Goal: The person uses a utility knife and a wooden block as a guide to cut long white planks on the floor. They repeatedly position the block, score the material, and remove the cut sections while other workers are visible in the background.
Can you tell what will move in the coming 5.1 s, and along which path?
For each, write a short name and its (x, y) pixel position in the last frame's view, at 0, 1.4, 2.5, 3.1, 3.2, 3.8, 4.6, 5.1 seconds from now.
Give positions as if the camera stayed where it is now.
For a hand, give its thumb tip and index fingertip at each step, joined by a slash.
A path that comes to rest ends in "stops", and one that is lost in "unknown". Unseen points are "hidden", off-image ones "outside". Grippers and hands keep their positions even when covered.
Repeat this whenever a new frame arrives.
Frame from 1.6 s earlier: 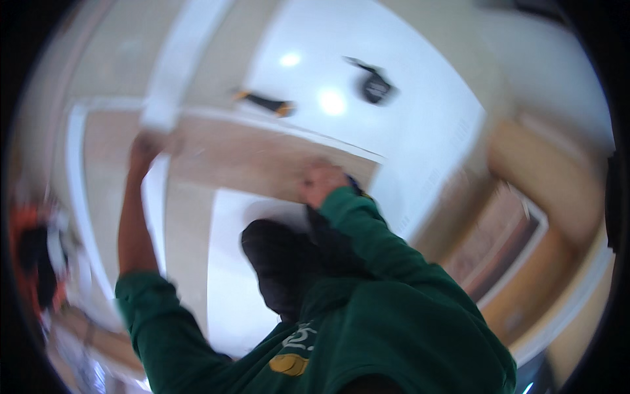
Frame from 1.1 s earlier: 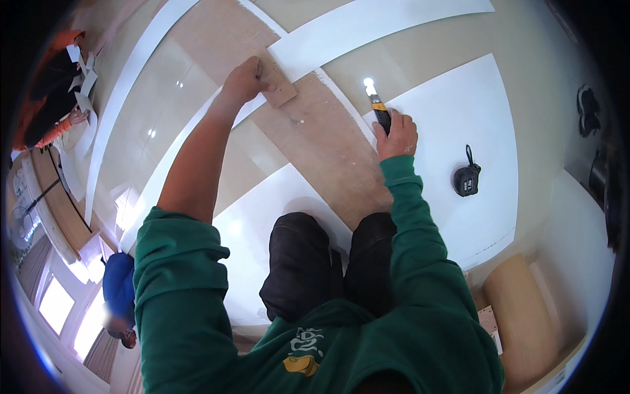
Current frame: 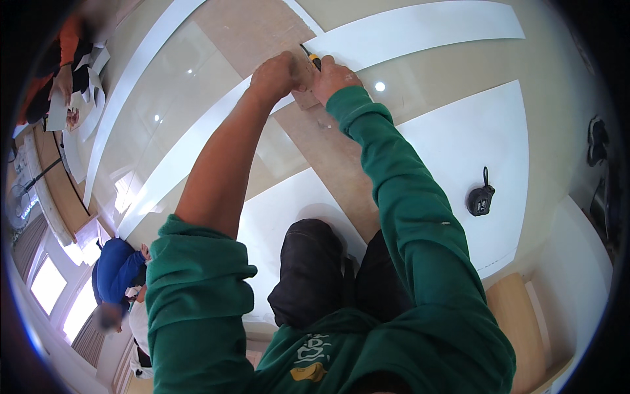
yellow and black utility knife: (314, 60) (342, 85) (315, 67) (345, 87) (328, 70) (315, 61) (339, 108) (317, 60)
right hand: (317, 74)/(328, 70) (336, 99)/(348, 99) (322, 82)/(330, 78) (338, 102)/(350, 103) (327, 85)/(339, 86) (316, 73)/(329, 72) (341, 119)/(350, 118) (316, 72)/(329, 72)

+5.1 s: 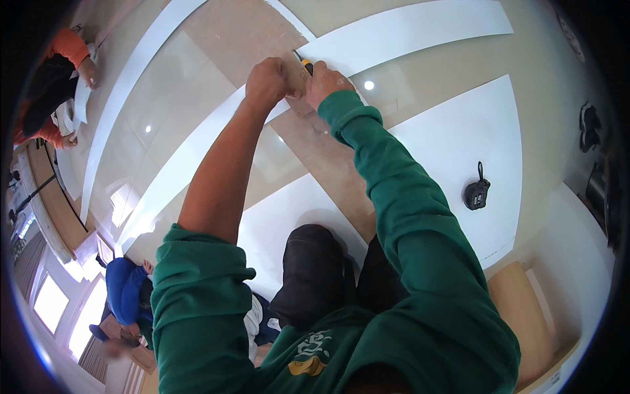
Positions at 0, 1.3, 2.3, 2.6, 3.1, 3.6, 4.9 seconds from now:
yellow and black utility knife: (307, 65) (406, 68) (303, 65) (312, 75) (402, 67) (265, 45) (420, 171)
wooden guide block: (296, 83) (302, 84) (296, 84) (299, 83) (305, 83) (286, 106) (416, 153)
long white plank: (182, 159) (182, 159) (182, 159) (182, 159) (182, 159) (182, 159) (198, 169)
shorter white plank section: (408, 29) (408, 29) (408, 29) (408, 29) (415, 27) (183, 27) (183, 27)
left hand: (293, 96)/(281, 79) (293, 95)/(278, 81) (292, 95)/(278, 78) (293, 94)/(278, 80) (298, 94)/(284, 79) (298, 112)/(285, 101) (222, 171)/(211, 132)
right hand: (308, 78)/(321, 77) (386, 69)/(388, 78) (309, 79)/(318, 75) (317, 88)/(326, 87) (384, 57)/(391, 64) (264, 62)/(280, 36) (411, 170)/(415, 159)

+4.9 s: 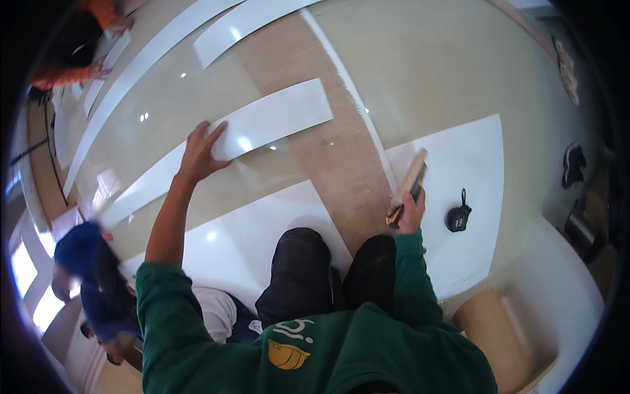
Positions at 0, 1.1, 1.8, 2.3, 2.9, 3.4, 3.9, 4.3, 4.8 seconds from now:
yellow and black utility knife: (411, 194) (400, 199) (396, 199) (396, 200) (394, 201) (389, 201) (382, 189) (400, 202) (313, 119)
wooden guide block: (409, 177) (393, 185) (391, 185) (388, 188) (387, 188) (383, 188) (382, 176) (393, 184) (301, 108)
long white plank: (205, 152) (177, 152) (175, 158) (159, 156) (264, 111) (291, 111) (295, 93) (309, 97) (335, 91)
left hand: (226, 161)/(226, 120) (223, 143)/(212, 105) (234, 150)/(229, 102) (220, 136)/(207, 93) (372, 87)/(371, 45) (292, 130)/(278, 85) (248, 135)/(245, 103) (279, 131)/(277, 97) (283, 124)/(266, 99)
right hand: (403, 191)/(407, 183) (376, 200)/(406, 189) (374, 201)/(403, 189) (372, 201)/(401, 189) (371, 205)/(400, 192) (366, 204)/(396, 192) (360, 197)/(386, 187) (374, 198)/(398, 187) (302, 137)/(325, 115)

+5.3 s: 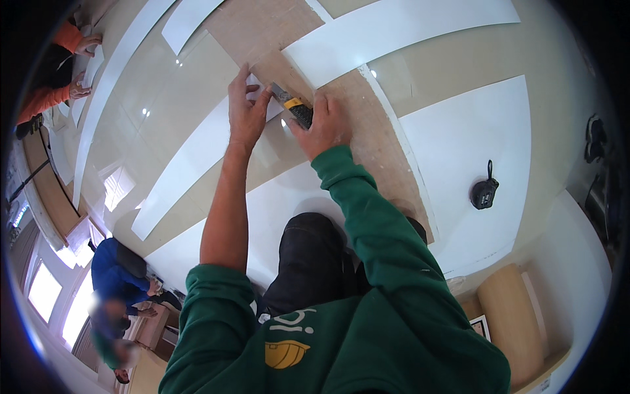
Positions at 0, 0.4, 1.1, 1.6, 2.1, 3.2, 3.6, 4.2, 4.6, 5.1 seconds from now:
yellow and black utility knife: (296, 107) (294, 104) (294, 104) (294, 105) (294, 105) (334, 100) (307, 71) (302, 63) (323, 97) (315, 70)
wooden guide block: (282, 81) (283, 77) (282, 76) (282, 75) (282, 74) (291, 80) (289, 79) (290, 80) stops
left hand: (271, 87)/(250, 66) (274, 89)/(256, 60) (279, 94)/(255, 62) (277, 93)/(255, 61) (282, 95)/(256, 61) (287, 94)/(264, 61) (289, 92)/(275, 81) stops

